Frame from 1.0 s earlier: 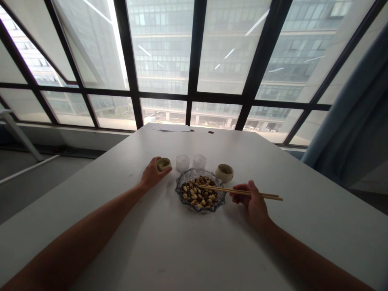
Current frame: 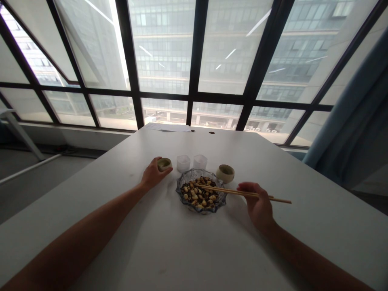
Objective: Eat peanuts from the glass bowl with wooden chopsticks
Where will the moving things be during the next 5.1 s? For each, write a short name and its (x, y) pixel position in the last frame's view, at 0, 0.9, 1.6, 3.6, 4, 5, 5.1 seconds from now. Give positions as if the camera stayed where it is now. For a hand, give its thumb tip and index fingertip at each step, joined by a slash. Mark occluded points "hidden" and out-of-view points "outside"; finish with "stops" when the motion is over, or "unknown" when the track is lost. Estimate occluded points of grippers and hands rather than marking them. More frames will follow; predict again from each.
pair of wooden chopsticks: (244, 194) (240, 193) (232, 175) (231, 178) (238, 183) (236, 174) (238, 182)
left hand: (171, 168)/(162, 158) (171, 168)/(162, 158) (172, 168)/(164, 158) (186, 165)/(184, 153) (182, 166)/(182, 152) (185, 167)/(187, 155) (186, 168)/(185, 156)
right hand: (251, 183)/(243, 186) (234, 185)/(236, 193) (216, 172)/(224, 182) (219, 174)/(225, 183) (242, 174)/(232, 180) (233, 162)/(226, 172) (231, 172)/(228, 181)

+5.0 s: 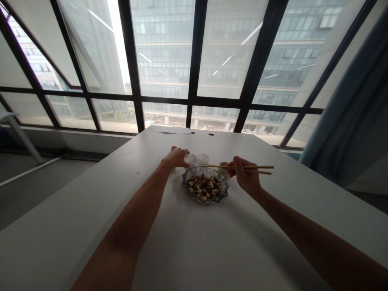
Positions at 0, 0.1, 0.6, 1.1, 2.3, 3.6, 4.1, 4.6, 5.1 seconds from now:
pair of wooden chopsticks: (236, 168) (239, 176) (234, 187) (232, 188) (240, 180) (240, 187) (240, 183) stops
left hand: (188, 166)/(189, 154) (189, 167)/(188, 156) (178, 166)/(172, 153) (175, 166)/(164, 156) (175, 167)/(166, 157) (174, 167)/(164, 158) (185, 161)/(178, 149) (188, 166)/(195, 151) (194, 162)/(188, 152)
right hand: (234, 157)/(227, 167) (232, 166)/(229, 175) (225, 179)/(229, 191) (223, 183)/(226, 193) (243, 169)/(234, 178) (240, 177)/(232, 185) stops

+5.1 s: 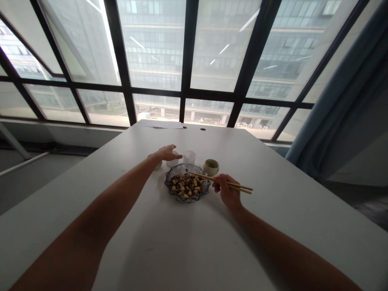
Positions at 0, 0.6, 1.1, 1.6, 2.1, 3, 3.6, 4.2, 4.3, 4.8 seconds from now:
pair of wooden chopsticks: (220, 181) (223, 186) (252, 164) (257, 164) (254, 165) (225, 171) (220, 173) (217, 173) (217, 175) (217, 179)
left hand: (181, 158)/(177, 148) (187, 157)/(196, 146) (193, 159)/(190, 146) (215, 174)/(216, 161) (213, 174)/(211, 161) (170, 175)/(174, 171) stops
right hand: (221, 174)/(214, 180) (216, 179)/(212, 187) (250, 156)/(243, 162) (251, 155)/(247, 164) (251, 153)/(243, 165) (220, 155)/(220, 172) (212, 161)/(216, 174) (212, 162)/(212, 174) (208, 168)/(210, 180) (206, 176)/(208, 183)

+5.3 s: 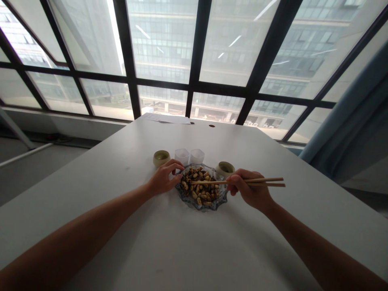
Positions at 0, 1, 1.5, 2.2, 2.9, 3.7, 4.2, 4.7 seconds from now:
pair of wooden chopsticks: (239, 182) (242, 193) (240, 191) (239, 180) (241, 184) (214, 162) (235, 177) (258, 183)
left hand: (180, 175)/(184, 172) (169, 164)/(159, 151) (170, 166)/(164, 150) (171, 162)/(158, 147) (179, 161)/(190, 147) (184, 163)/(187, 143) (183, 163)/(182, 147) (172, 165)/(165, 150)
right hand: (230, 174)/(229, 185) (238, 184)/(232, 191) (240, 183)/(232, 189) (249, 169)/(238, 178) (246, 172)/(234, 181) (207, 156)/(208, 165) (225, 160)/(229, 179) (253, 167)/(244, 181)

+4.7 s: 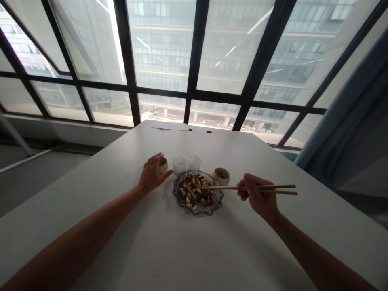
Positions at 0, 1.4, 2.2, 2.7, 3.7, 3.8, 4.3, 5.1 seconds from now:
pair of wooden chopsticks: (250, 188) (234, 204) (242, 189) (246, 186) (246, 183) (247, 183) (241, 188) (229, 191)
left hand: (171, 171)/(164, 157) (167, 170)/(157, 156) (197, 166)/(195, 152) (197, 165)/(201, 150) (197, 167)/(194, 151) (190, 167)/(187, 151) (184, 169)/(190, 150) (166, 177)/(163, 161)
right hand: (244, 173)/(238, 187) (236, 198)/(226, 201) (254, 180)/(238, 186) (256, 178)/(240, 183) (253, 176)/(240, 180) (253, 175)/(240, 179) (247, 180)/(235, 183) (232, 192)/(219, 191)

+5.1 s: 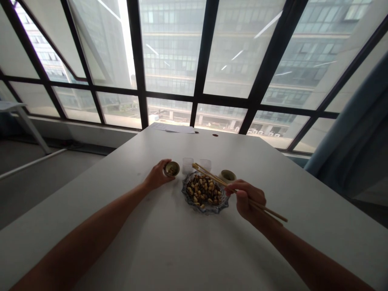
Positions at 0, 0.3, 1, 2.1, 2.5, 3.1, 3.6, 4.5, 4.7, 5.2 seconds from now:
pair of wooden chopsticks: (236, 192) (200, 176) (244, 181) (206, 168) (243, 183) (241, 203) (242, 192) (243, 200) (247, 197) (261, 192)
right hand: (239, 192)/(227, 191) (195, 174)/(196, 181) (236, 172)/(233, 184) (200, 162)/(200, 171) (238, 170)/(232, 181) (233, 195)/(229, 204) (250, 180)/(239, 191) (243, 191)/(234, 199) (248, 187)/(237, 197) (253, 172)/(249, 193)

